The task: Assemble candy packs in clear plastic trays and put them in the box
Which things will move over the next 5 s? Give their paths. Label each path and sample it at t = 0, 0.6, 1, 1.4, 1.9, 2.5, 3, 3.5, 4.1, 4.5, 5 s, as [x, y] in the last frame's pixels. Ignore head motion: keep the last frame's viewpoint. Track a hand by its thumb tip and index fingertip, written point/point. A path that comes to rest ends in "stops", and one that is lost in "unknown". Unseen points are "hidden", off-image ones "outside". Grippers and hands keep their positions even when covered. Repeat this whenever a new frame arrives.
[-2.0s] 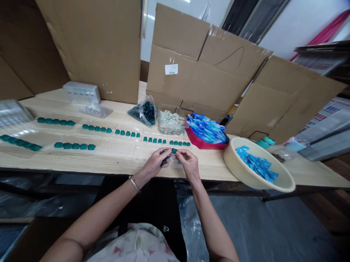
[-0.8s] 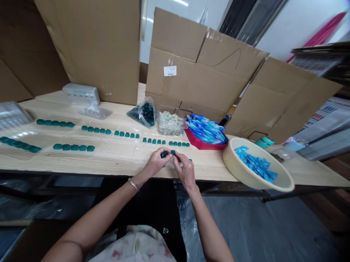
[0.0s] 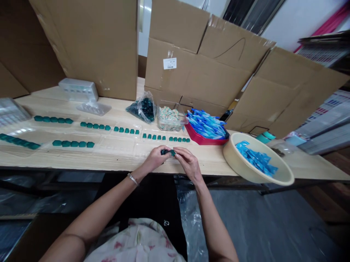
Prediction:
handful of green candy pieces: [164, 152] [166, 152] [152, 152] [154, 157] [153, 160] [160, 157] [158, 152] [157, 151] [159, 150] [158, 151] [155, 157]
left hand: [172, 153]/[172, 152] [175, 155]/[174, 153] [163, 150]/[161, 150] [161, 146]/[162, 149] [161, 150]/[162, 152] [164, 144]/[168, 151] [168, 147]/[170, 145] [166, 147]/[169, 143] [166, 149]/[169, 147] [169, 152]/[168, 152] [165, 159]/[165, 159]
right hand: [178, 155]/[173, 151] [179, 157]/[177, 154] [178, 154]/[176, 154] [172, 156]/[171, 157] [174, 156]/[173, 157] [165, 154]/[162, 150] [169, 150]/[168, 145] [170, 149]/[169, 144] [170, 152]/[168, 147] [171, 155]/[169, 150] [174, 152]/[172, 150]

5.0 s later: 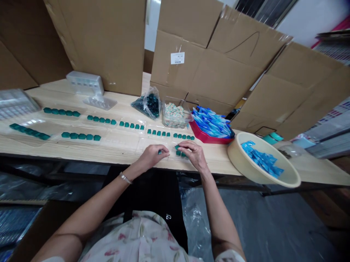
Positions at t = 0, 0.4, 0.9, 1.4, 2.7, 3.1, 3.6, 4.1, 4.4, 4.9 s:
handful of green candy pieces: [160, 152] [161, 159] [161, 160] [154, 151] [154, 151] [154, 149] [152, 151] [153, 147] [146, 152] [146, 157]
green candy piece: [177, 147] [173, 150] [174, 151] stops
green candy piece: hidden hidden hidden hidden [164, 143] [165, 145] [164, 143] [163, 144] [168, 149] [165, 152]
left hand: [171, 155]/[170, 155] [168, 161]/[170, 160] [168, 160]/[170, 160] [158, 136]/[163, 141] [163, 141]/[164, 143] [164, 145]/[163, 146] [162, 141]/[162, 143] [161, 140]/[162, 144] [157, 151]/[158, 154] [153, 143]/[157, 148]
right hand: [179, 149]/[178, 146] [173, 151]/[171, 149] [174, 151]/[173, 153] [164, 152]/[162, 146] [167, 143]/[169, 140] [167, 145]/[169, 141] [167, 142]/[166, 141] [166, 146]/[166, 143] [167, 150]/[167, 148] [166, 153]/[166, 156]

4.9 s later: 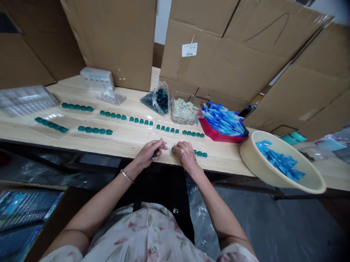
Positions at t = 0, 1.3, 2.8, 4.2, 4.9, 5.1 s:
handful of green candy pieces: [155, 154] [161, 144] hidden [147, 137] [152, 139] [152, 140]
green candy piece: hidden [171, 138] [166, 148] [163, 148] stops
left hand: [163, 140]/[167, 144] [167, 133]/[170, 136] [164, 158]/[166, 158] [157, 133]/[158, 133] [160, 137]/[161, 135] [160, 138]/[161, 137]
right hand: [175, 150]/[174, 153] [175, 138]/[175, 135] [168, 150]/[166, 153] [161, 134]/[162, 132] [164, 138]/[162, 137] [166, 138]/[163, 138]

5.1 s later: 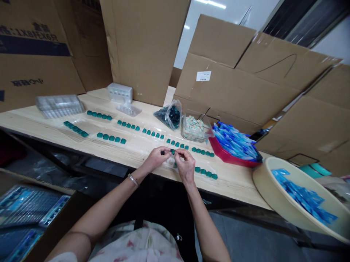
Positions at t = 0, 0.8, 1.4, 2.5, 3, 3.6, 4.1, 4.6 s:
handful of green candy pieces: [162, 153] [159, 158] hidden [156, 153] [156, 153] [159, 155] [157, 156] [151, 160]
green candy piece: [173, 151] [175, 156] [170, 161] stops
left hand: [172, 153]/[172, 151] [169, 160]/[169, 161] [162, 153]/[165, 157] [167, 151]/[165, 152] [168, 155]/[166, 154] [168, 154]/[166, 155] [166, 154]/[164, 155] [162, 158]/[163, 158]
right hand: [177, 153]/[175, 152] [178, 158]/[176, 154] [171, 163]/[169, 161] [171, 154]/[170, 148] [171, 155]/[172, 153] [172, 152]/[173, 152] [171, 157]/[168, 153] [170, 158]/[167, 154]

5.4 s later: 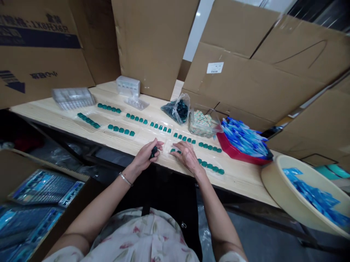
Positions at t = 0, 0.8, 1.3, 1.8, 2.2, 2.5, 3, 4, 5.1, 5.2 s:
handful of green candy pieces: [154, 152] [164, 147] [165, 143] [165, 141] [164, 137] [164, 136] [166, 139] [148, 129] [168, 145] [168, 145]
green candy piece: hidden hidden [168, 144] [169, 142] [169, 142] [170, 142] [175, 140] [188, 147] [178, 143] [179, 144]
left hand: [159, 139]/[164, 144] [163, 134]/[172, 140] [166, 138]/[166, 142] [166, 135]/[166, 140] [165, 131]/[164, 137] [165, 130]/[163, 136] [176, 140]/[173, 138] [154, 130]/[152, 125] [177, 146]/[176, 143] [177, 145]/[177, 144]
right hand: [172, 152]/[172, 147] [169, 149]/[167, 145] [170, 146]/[173, 142] [172, 146]/[173, 144] [170, 144]/[172, 142] [171, 143]/[173, 142] [176, 144]/[175, 143] [190, 147]/[189, 146] [181, 144]/[179, 142] [182, 144]/[179, 143]

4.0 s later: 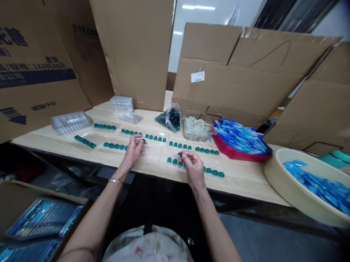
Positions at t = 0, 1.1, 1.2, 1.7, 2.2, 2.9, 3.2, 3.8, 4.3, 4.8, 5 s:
handful of green candy pieces: [141, 141] [162, 154] [162, 155] [163, 155] [164, 155] hidden hidden [151, 160] hidden hidden hidden
green candy piece: [180, 154] [171, 151] [172, 152] [171, 153] [170, 155] [165, 154] [163, 158] [160, 160] [160, 160] [160, 160] hidden
left hand: [147, 141]/[145, 137] [171, 154]/[170, 152] [170, 154]/[171, 152] [170, 155]/[172, 156] [167, 155]/[169, 153] [161, 166]/[161, 168] [161, 166]/[162, 169] [148, 143]/[157, 146] [154, 153]/[155, 149] [152, 154]/[153, 148] [150, 161]/[152, 160]
right hand: [182, 154]/[182, 152] [174, 152]/[173, 150] [175, 152]/[173, 151] [174, 155]/[170, 152] [173, 157]/[169, 154] [166, 156]/[164, 154] [165, 159]/[162, 159] [153, 157]/[152, 154] [156, 152]/[155, 150] stops

